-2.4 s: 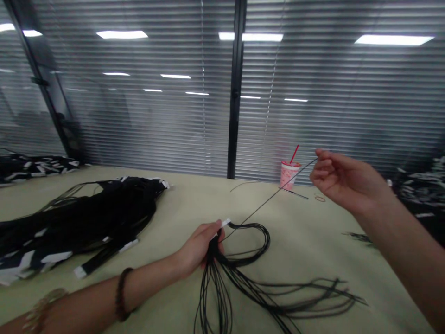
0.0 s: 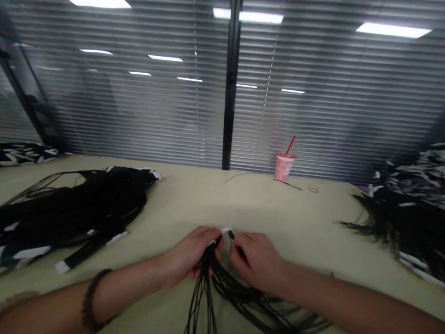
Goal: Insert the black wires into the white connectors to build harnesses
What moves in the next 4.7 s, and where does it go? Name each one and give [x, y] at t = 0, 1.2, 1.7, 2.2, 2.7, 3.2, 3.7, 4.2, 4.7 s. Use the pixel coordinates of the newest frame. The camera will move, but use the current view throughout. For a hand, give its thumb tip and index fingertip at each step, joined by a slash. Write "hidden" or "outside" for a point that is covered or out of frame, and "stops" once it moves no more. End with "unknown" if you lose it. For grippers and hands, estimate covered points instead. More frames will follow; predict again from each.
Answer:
right hand: [232, 251]/[236, 256] [235, 247]/[238, 252] [236, 248]/[238, 253] [235, 247]/[238, 252] [234, 246]/[236, 249] [232, 246]/[235, 249] [232, 245]/[235, 249] [230, 245]/[230, 246] [231, 246]/[232, 247]

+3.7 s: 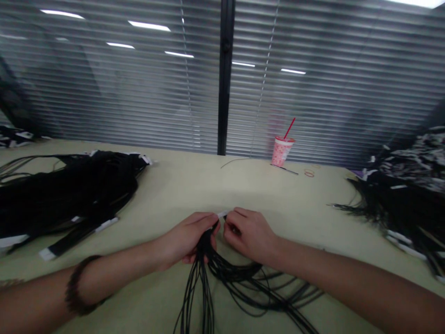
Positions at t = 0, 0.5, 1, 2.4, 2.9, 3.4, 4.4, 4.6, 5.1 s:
black wire harness with white connectors: [205, 241] [204, 241] [206, 241] [205, 224] [204, 227] [204, 227] [204, 229] [202, 227] [200, 225]
left hand: [220, 216]/[220, 232] [216, 214]/[217, 230] [219, 217]/[219, 235] [214, 197]/[214, 215] [213, 198]/[213, 218] [214, 200]/[214, 217] [211, 203]/[215, 221] [210, 201]/[212, 220] [209, 196]/[209, 212]
right hand: [227, 228]/[230, 232] [226, 228]/[225, 229] [227, 229]/[227, 230] [239, 202]/[245, 205] [238, 203]/[245, 208] [240, 202]/[244, 206] [252, 185]/[250, 204] [239, 194]/[243, 201] [250, 194]/[251, 183]

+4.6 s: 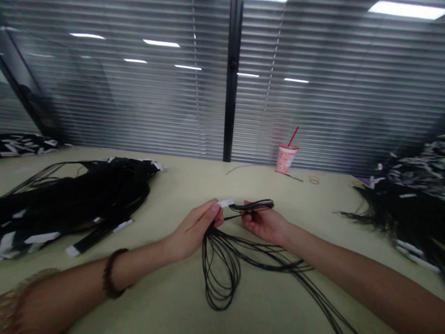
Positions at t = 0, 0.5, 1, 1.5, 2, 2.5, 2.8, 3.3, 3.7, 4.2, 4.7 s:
black wire harness with white connectors: [211, 231] [209, 228] [211, 230] [213, 240] [212, 238] [209, 231] [209, 230] [208, 233] [208, 230] [209, 231] [212, 234]
right hand: [245, 200]/[249, 207] [256, 200]/[256, 189] [230, 240]/[230, 242] [227, 245]/[226, 248] [235, 243]/[231, 246] [342, 134]/[340, 141] [370, 109]/[361, 103] [300, 156]/[285, 147] [266, 197]/[252, 192] [258, 192]/[263, 200] [236, 224]/[238, 228]

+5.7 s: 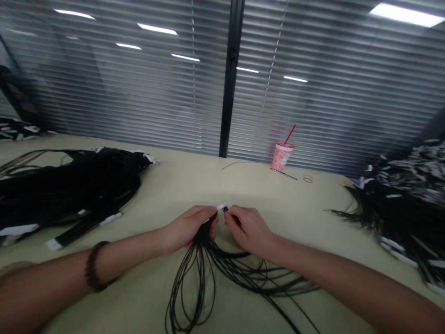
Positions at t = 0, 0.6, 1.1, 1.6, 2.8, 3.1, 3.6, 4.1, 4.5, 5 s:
black wire harness with white connectors: [203, 233] [204, 238] [204, 241] [204, 242] [202, 229] [204, 228] [205, 226] [203, 221] [207, 221] [208, 224]
left hand: [218, 209]/[217, 226] [218, 212]/[217, 228] [222, 212]/[216, 234] [221, 218]/[215, 236] [216, 203]/[209, 219] [216, 203]/[212, 220] [217, 201]/[214, 219] [211, 197]/[209, 211] [213, 197]/[214, 212] [213, 198]/[215, 216]
right hand: [228, 217]/[229, 225] [227, 219]/[228, 225] [228, 222]/[229, 228] [228, 224]/[229, 228] [244, 187]/[242, 200] [252, 181]/[241, 203] [254, 189]/[249, 206] [256, 189]/[262, 181] [222, 240]/[225, 242] [228, 233]/[234, 239]

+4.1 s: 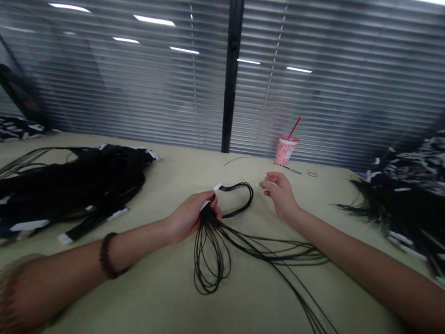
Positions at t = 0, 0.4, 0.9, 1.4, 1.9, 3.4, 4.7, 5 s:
black wire harness with white connectors: [208, 215] [212, 216] [213, 218] [213, 225] [213, 226] [207, 212] [208, 217] [210, 223]
left hand: [215, 192]/[213, 206] [217, 192]/[218, 206] [218, 193]/[219, 211] [219, 199]/[222, 219] [221, 201]/[221, 222] [220, 194]/[216, 208] [222, 194]/[220, 211] [225, 198]/[224, 216]
right hand: [260, 184]/[266, 176] [227, 234]/[230, 236] [233, 228]/[240, 233] [227, 229]/[227, 235] [230, 229]/[226, 234] [241, 225]/[247, 234] [235, 213]/[233, 220] [233, 211]/[229, 218]

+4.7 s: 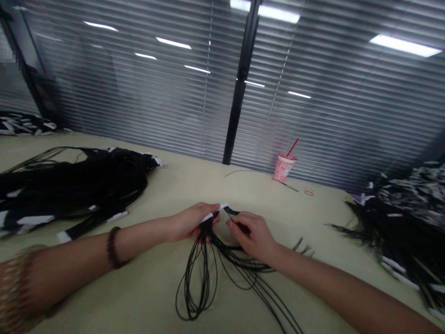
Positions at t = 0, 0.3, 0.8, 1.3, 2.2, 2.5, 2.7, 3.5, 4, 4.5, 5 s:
black wire harness with white connectors: [207, 226] [208, 233] [208, 233] [207, 239] [209, 234] [209, 237] [209, 231] [206, 222] [208, 227] stops
left hand: [222, 205]/[218, 222] [225, 209]/[221, 227] [225, 209]/[220, 229] [226, 212]/[220, 237] [226, 211]/[225, 226] [226, 213]/[222, 229] [226, 210]/[224, 222] [217, 195]/[223, 210] [219, 198]/[220, 210] [216, 200]/[215, 212] [217, 204]/[219, 215]
right hand: [233, 225]/[230, 232] [231, 222]/[227, 230] [231, 224]/[228, 231] [231, 224]/[231, 237] [231, 222]/[231, 233] [232, 223]/[231, 233] [229, 219]/[226, 226] [248, 196]/[253, 211] [253, 193]/[264, 212] [238, 224]/[236, 227] [240, 213]/[237, 215]

